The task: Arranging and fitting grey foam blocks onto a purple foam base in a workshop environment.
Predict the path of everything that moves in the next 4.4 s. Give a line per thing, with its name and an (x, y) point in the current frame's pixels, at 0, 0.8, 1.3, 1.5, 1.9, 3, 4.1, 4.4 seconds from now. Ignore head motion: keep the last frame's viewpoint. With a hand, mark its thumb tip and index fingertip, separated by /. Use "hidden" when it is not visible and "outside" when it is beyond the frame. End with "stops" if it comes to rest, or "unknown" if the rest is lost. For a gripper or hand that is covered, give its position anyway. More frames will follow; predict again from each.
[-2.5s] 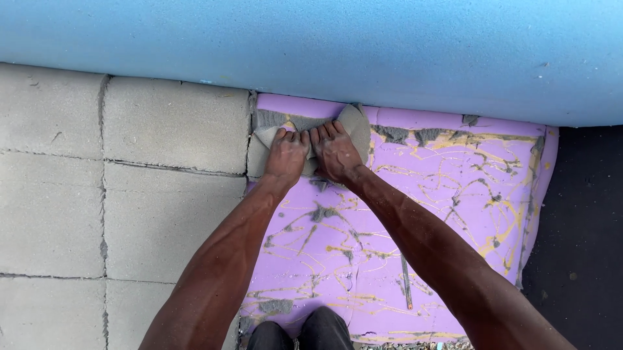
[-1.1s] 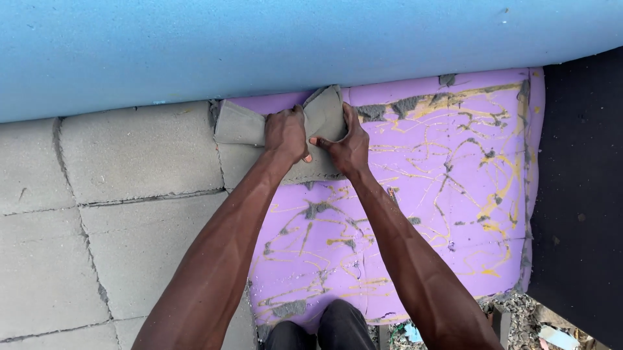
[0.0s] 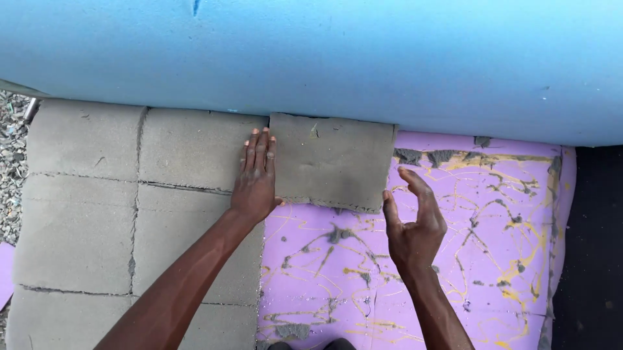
grey foam block: (329, 162) (358, 166) (352, 156) (352, 159) (348, 155) (371, 295) (373, 287) (373, 287)
left hand: (280, 202)/(275, 141) (281, 146)/(277, 150) (275, 138)/(275, 130) (278, 128)/(277, 131) (272, 127)/(272, 134) (311, 205)/(315, 183) outside outside
right hand: (379, 194)/(396, 175) (302, 161)/(300, 137) (311, 165)/(297, 143) (314, 167)/(301, 141) (315, 168)/(304, 143) outside/(348, 326) outside outside

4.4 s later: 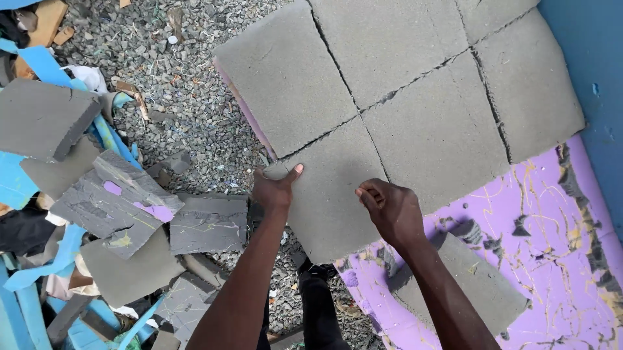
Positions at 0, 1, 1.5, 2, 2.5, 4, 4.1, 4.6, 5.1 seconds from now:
grey foam block: (326, 194) (335, 196) (338, 198) (337, 196) (335, 194) (332, 201) (333, 204) (336, 206) (339, 210)
left hand: (299, 167)/(262, 171) (308, 174)/(286, 173) (302, 175)/(282, 172) (298, 179)/(280, 174) (298, 171)/(280, 166) (340, 176)/(331, 142) (344, 182)/(335, 152) (339, 180)/(338, 165) (329, 198)/(338, 181)
right hand: (358, 192)/(357, 193) (310, 192)/(291, 159) (311, 192)/(298, 163) (307, 179)/(297, 167) (306, 191)/(280, 161) (346, 185)/(343, 131) (346, 183)/(345, 142) (352, 199)/(364, 146) (356, 227)/(372, 172)

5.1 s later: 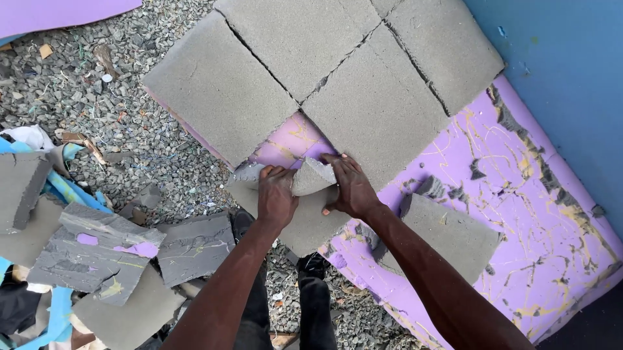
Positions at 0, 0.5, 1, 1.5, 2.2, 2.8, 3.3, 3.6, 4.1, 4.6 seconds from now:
grey foam block: (304, 204) (301, 212) (302, 214) (300, 213) (290, 218) (288, 231) (283, 234) (276, 234) (281, 240) (285, 247)
left hand: (292, 196)/(296, 177) (291, 205)/(290, 202) (288, 206)/(287, 203) (270, 216)/(292, 178) (260, 205)/(282, 184) (274, 222)/(276, 209) (262, 228)/(278, 205) (259, 220)/(277, 195) (261, 216)/(275, 200) (264, 190)/(249, 184)
right hand: (324, 216)/(325, 161) (331, 218)/(321, 197) (338, 220)/(329, 205) (321, 252)/(325, 200) (332, 233)/(323, 198) (329, 254)/(320, 222) (304, 269)/(306, 210) (305, 259)/(300, 205) (310, 258)/(301, 207) (318, 252)/(304, 215)

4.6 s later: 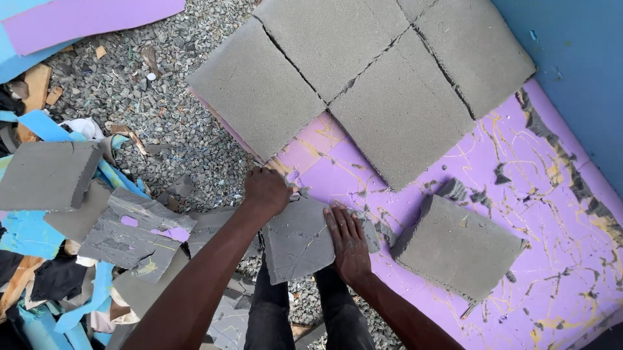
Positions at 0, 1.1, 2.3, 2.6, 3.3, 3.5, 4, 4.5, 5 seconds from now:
grey foam block: (307, 238) (310, 245) (326, 242) (328, 242) (328, 247) (326, 242) (304, 252) (294, 250) (299, 250)
left hand: (289, 185)/(274, 179) (284, 196)/(273, 195) (280, 202)/(276, 198) (282, 203)/(279, 198) (283, 214)/(281, 207) (278, 212)/(276, 205) (277, 203)/(274, 195) (319, 196)/(289, 203) (303, 211)/(285, 200)
right hand: (337, 245)/(325, 209) (346, 244)/(331, 216) (288, 188)/(308, 189) (293, 191)/(300, 200) (284, 204)/(290, 211) (278, 201)/(283, 209) (323, 216)/(325, 215) (333, 229)/(336, 225) (357, 211)/(345, 225)

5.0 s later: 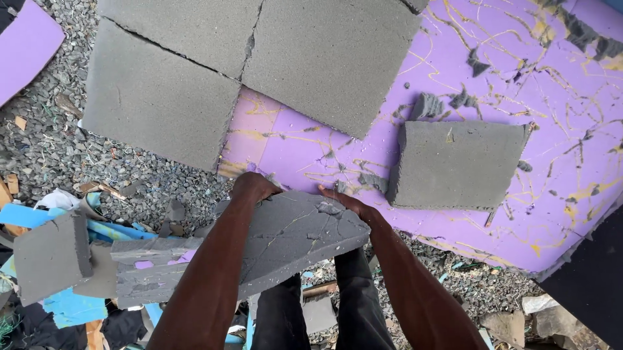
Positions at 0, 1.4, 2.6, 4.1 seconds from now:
grey foam block: (292, 236) (265, 251) (254, 243) (222, 212)
thin hacksaw blade: (491, 216) (491, 216) (491, 216) (317, 194)
left hand: (281, 196)/(261, 191) (285, 201)/(248, 192) (279, 194)/(246, 185) (264, 181)/(248, 180)
right hand: (327, 178)/(330, 190) (313, 225)/(312, 227) (306, 222)/(301, 230) (328, 226)/(320, 231)

